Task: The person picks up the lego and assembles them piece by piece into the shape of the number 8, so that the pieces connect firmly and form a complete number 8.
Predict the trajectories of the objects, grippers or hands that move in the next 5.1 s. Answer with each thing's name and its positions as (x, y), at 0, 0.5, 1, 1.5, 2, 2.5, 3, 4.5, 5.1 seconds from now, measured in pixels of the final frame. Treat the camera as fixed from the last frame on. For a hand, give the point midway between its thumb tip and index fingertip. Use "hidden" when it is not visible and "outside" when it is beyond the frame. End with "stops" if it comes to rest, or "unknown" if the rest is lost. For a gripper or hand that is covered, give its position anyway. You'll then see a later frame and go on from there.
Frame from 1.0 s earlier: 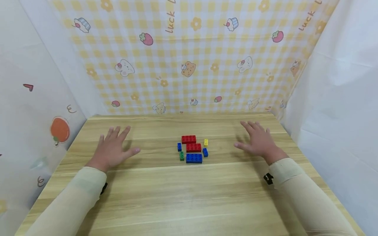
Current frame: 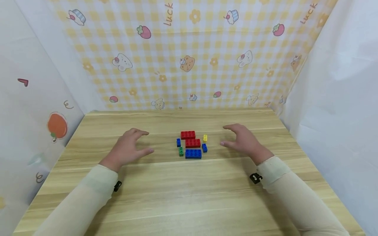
left hand: (147, 142) (157, 145) (164, 147) (168, 147) (172, 147) (176, 150) (179, 152) stops
right hand: (221, 136) (210, 141) (202, 146) (198, 152) stops

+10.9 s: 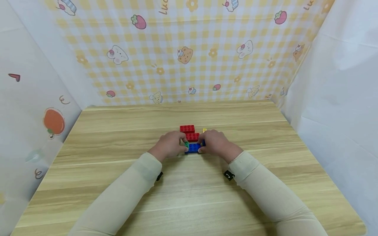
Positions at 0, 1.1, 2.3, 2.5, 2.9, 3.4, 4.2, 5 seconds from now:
right hand: (196, 148) (198, 145) (203, 142) stops

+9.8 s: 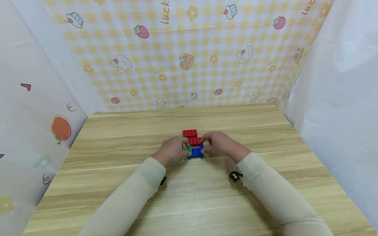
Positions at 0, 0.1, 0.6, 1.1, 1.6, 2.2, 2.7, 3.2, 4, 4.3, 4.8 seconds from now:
right hand: (199, 148) (199, 146) (200, 138) (200, 139) (199, 140) (198, 141) (199, 141) (200, 139) (202, 138) (202, 139) (201, 142)

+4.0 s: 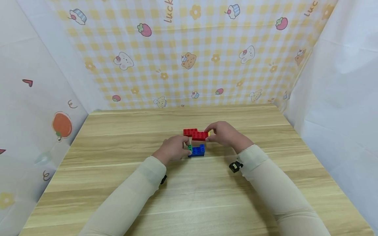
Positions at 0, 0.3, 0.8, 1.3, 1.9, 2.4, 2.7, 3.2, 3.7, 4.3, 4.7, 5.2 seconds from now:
large red lego brick: (200, 136) (200, 137) (199, 139) (198, 142) (197, 145) stops
right hand: (203, 137) (202, 138) (202, 141) (201, 144) (200, 146) stops

